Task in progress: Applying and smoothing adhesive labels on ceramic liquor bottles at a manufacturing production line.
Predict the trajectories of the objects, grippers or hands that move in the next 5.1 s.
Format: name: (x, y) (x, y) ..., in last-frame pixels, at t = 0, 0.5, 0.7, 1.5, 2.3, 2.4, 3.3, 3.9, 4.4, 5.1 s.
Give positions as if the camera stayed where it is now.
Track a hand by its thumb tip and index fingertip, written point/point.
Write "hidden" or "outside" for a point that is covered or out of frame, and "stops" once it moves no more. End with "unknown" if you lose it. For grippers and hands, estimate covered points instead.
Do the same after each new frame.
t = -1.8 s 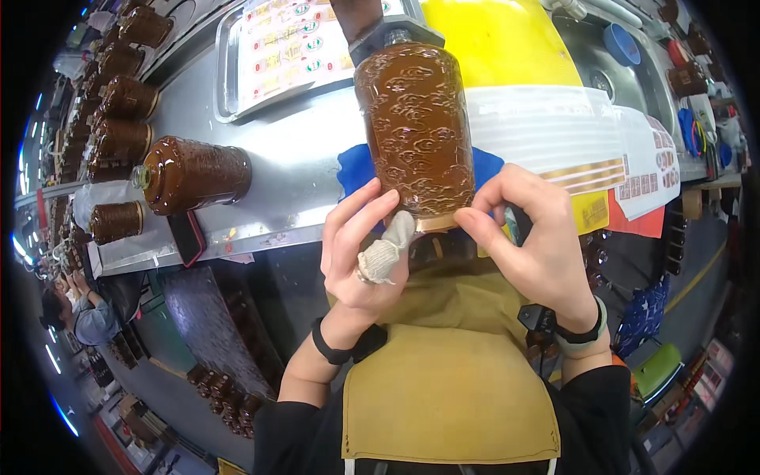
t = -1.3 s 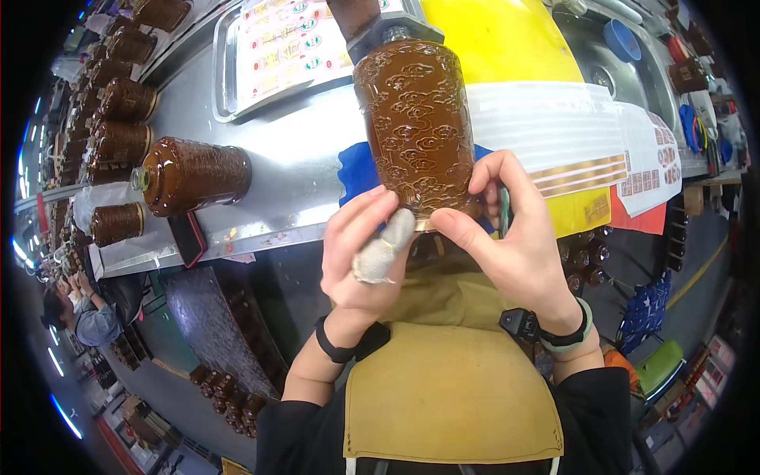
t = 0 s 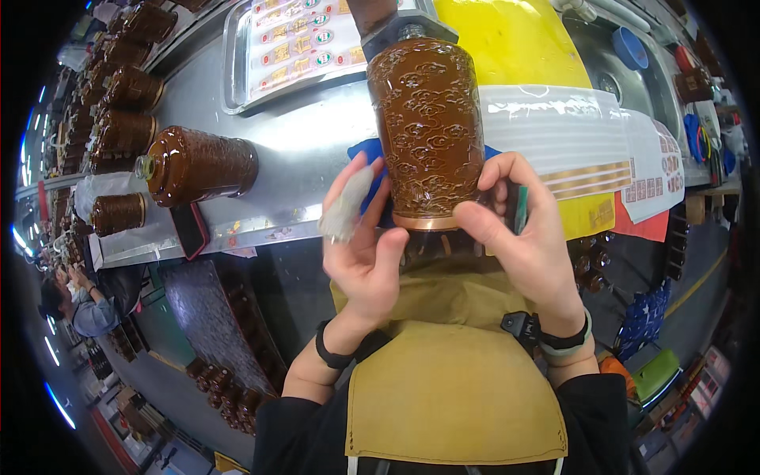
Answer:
green and black squeegee: (520, 210) (518, 233) (513, 233) (488, 245) (503, 238) (502, 238) (488, 243) (496, 245) (508, 240) (511, 246)
left hand: (399, 223)/(363, 168) (406, 220)/(418, 216) (417, 224)/(425, 209) (416, 201)/(410, 172) (419, 207)/(418, 206) (413, 209)/(408, 206) (426, 212)/(425, 199) (406, 212)/(391, 193) (412, 211)/(405, 199) (428, 221)/(419, 208)
right hand: (456, 214)/(481, 195) (488, 189)/(482, 190) (522, 191)/(496, 187) (484, 212)/(491, 206) (500, 202)/(505, 200) (501, 201)/(507, 200) (487, 207)/(496, 201) (496, 208)/(504, 205) (512, 201)/(516, 200) (505, 212)/(512, 209)

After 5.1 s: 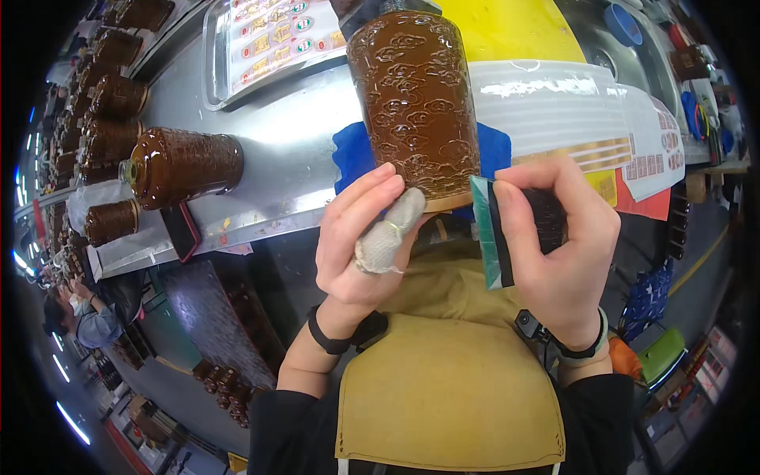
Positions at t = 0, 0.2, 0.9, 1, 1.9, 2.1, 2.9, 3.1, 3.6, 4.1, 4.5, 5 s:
brown ceramic liquor bottle: (414, 107) (416, 105) (415, 105) (415, 107) (422, 92) (412, 107) (434, 147) (511, 223) (630, 307) (588, 344) (594, 293) (584, 278)
green and black squeegee: (511, 228) (494, 233) (483, 199) (485, 148) (525, 93) (534, 81) (640, 111) (585, 71) (663, 322) (596, 357) (598, 303) hidden
left hand: (419, 205)/(408, 191) (427, 207)/(410, 190) (420, 201)/(391, 175) (421, 202)/(392, 177) (425, 202)/(379, 171) (415, 216)/(346, 159) (452, 159)/(436, 119) (512, 284)/(480, 160) (559, 344)/(610, 165) (367, 135)/(386, 82) (140, 271)/(161, 225) (114, 334)/(122, 304)
right hand: (501, 191)/(510, 188) (484, 195)/(495, 191) (484, 186)/(461, 147) (482, 156)/(459, 119) (451, 172)/(420, 155) (529, 81)/(522, 51) (592, 77)/(594, 80) (542, 74)/(532, 61) (657, 303)/(658, 296) (601, 349)/(601, 350) (599, 299)/(599, 299) (589, 283)/(588, 283)

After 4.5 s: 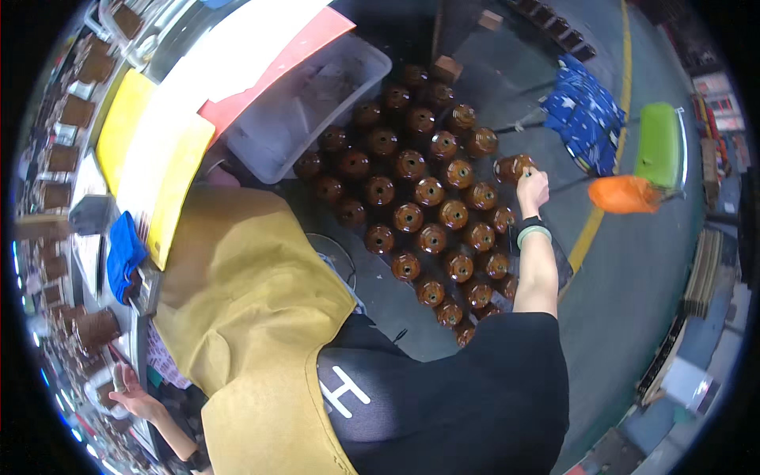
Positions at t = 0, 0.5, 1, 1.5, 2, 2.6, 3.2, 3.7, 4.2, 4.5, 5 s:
brown ceramic liquor bottle: (513, 170) (497, 167) (500, 168) (487, 149) (157, 261) (103, 251) (91, 248) (92, 249) (99, 245) (100, 248) (94, 250)
green and black squeegee: (528, 173) hidden hidden hidden (147, 112) (185, 61) (210, 35) (259, 5) (138, 101) (76, 206) (97, 220)
small square decal with gold characters: hidden hidden hidden hidden hidden hidden hidden (269, 40) (203, 27) (82, 228) (99, 243)
left hand: (112, 394)/(114, 369) (145, 459)/(144, 440) (114, 448)/(106, 421) (81, 302)/(88, 261) (148, 333)/(166, 217) (85, 252)/(114, 242) (105, 275)/(83, 257) (99, 275)/(85, 258) (102, 258)/(95, 246) (97, 261)/(100, 244) (92, 255)/(97, 240)
right hand: (525, 169)/(527, 169) (508, 165)/(509, 166) (517, 163)/(520, 165) (555, 149)/(552, 152) (138, 135)/(132, 119) (89, 228)/(92, 196) (204, 66)/(211, 52) (262, 32)/(257, 13) (197, 32)/(201, 27) (80, 215)/(75, 211) (96, 237)/(96, 219)

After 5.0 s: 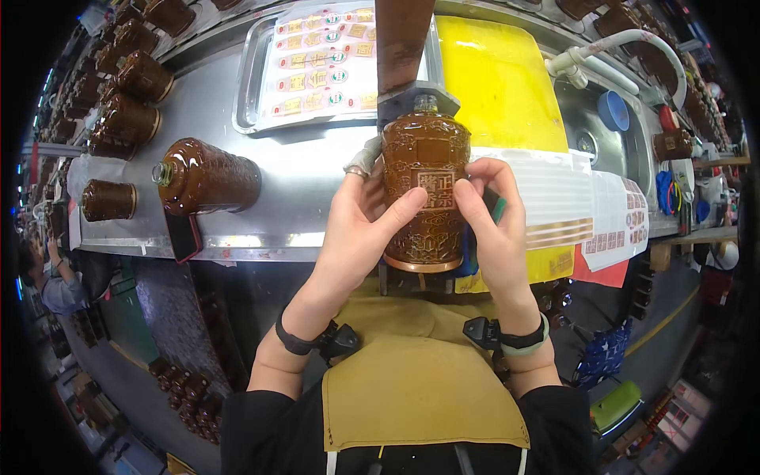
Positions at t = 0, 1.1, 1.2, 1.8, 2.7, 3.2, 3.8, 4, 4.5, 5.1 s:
brown ceramic liquor bottle: (425, 190) (424, 191) (425, 192) (419, 189) (427, 196) (423, 186) (344, 198) (408, 261) (587, 364) (560, 361)
green and black squeegee: (495, 208) (493, 203) (494, 204) (493, 167) (462, 161) (463, 131) (461, 90) (525, 201) (591, 385) (564, 367)
left hand: (422, 194)/(391, 140) (420, 192)/(389, 143) (422, 194)/(391, 142) (434, 205)/(397, 147) (340, 183)/(374, 141) (306, 173)/(367, 144) (335, 159)/(351, 150) (380, 262)/(342, 159) (295, 275)/(329, 276) (195, 205)/(243, 184)
right hand: (450, 191)/(466, 172) (445, 189)/(465, 175) (445, 190)/(465, 176) (488, 173)/(497, 134) (467, 199)/(453, 188) (443, 264)/(430, 258) (441, 117)/(453, 92) (515, 223)/(525, 189) (594, 368)/(596, 366) (566, 365)/(566, 366)

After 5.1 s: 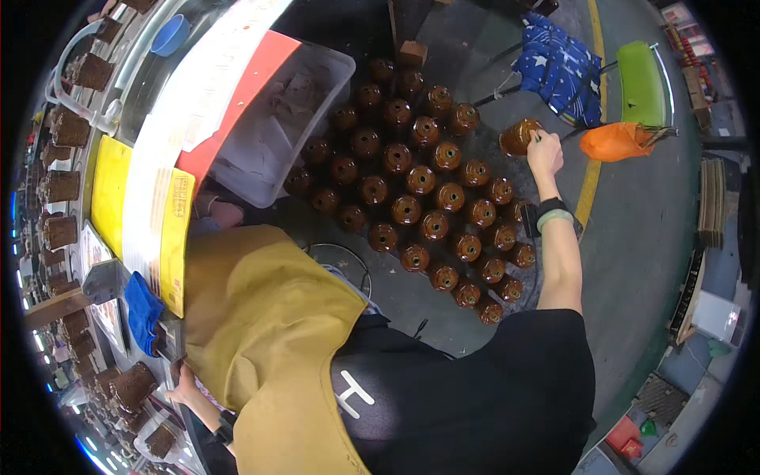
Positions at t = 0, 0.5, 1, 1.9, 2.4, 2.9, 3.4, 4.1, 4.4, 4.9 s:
brown ceramic liquor bottle: (520, 138) (492, 144) (489, 141) (489, 141) (489, 141) hidden hidden hidden hidden hidden
brown ceramic liquor bottle: (132, 387) (132, 387) (132, 387) (132, 387) (132, 387) (132, 387) (139, 381) (121, 315) (122, 312) (131, 296)
green and black squeegee: (536, 137) hidden hidden hidden (518, 169) (284, 141) (100, 272) (123, 298) (130, 306) (139, 299)
left hand: (165, 398)/(173, 363) (141, 399)/(149, 365) (138, 403)/(145, 372) unknown
right hand: (532, 132)/(536, 132) (498, 140)/(501, 141) (479, 161)/(494, 161) (495, 177)/(489, 164) (511, 171)/(516, 160) (273, 137)/(264, 126) (106, 273)/(95, 277) (149, 334)/(106, 280) (149, 331)/(107, 276) (154, 311)/(113, 271)

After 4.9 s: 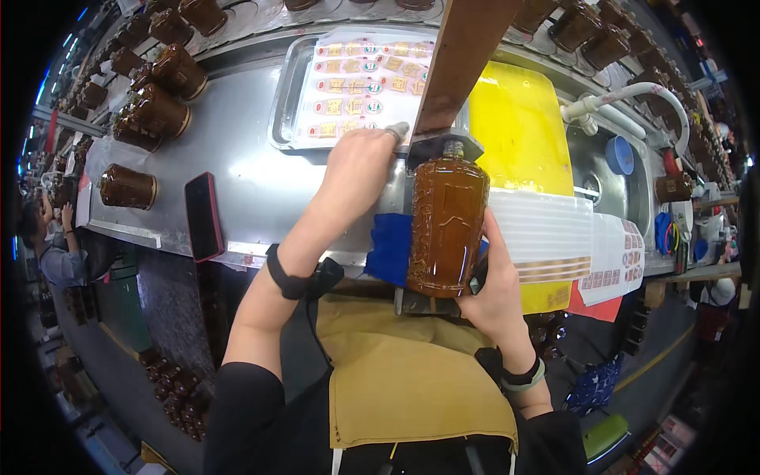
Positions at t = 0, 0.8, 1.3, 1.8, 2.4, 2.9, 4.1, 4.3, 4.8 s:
green and black squeegee: (479, 275) (477, 278) (502, 259) (568, 271) (514, 196) (506, 187) (513, 226) (503, 239) (503, 238)
long decal with gold characters and round seal: (342, 128) (340, 129) (438, 213) (540, 259) (458, 222) stops
left hand: (384, 152)/(391, 135) (377, 150)/(379, 140) (434, 215)/(421, 167) (454, 279)/(440, 186) (457, 256)/(428, 186) (458, 260)/(431, 201) (440, 230)/(415, 176) (440, 226)/(413, 174) (447, 229)/(420, 176)
right hand: (451, 278)/(490, 210) (452, 287)/(487, 213) (452, 259)/(470, 206) (529, 260)/(519, 245) (474, 187)/(476, 168) (457, 182)/(464, 167) (478, 204)/(486, 176) (464, 226)/(489, 181) (460, 228)/(490, 179)

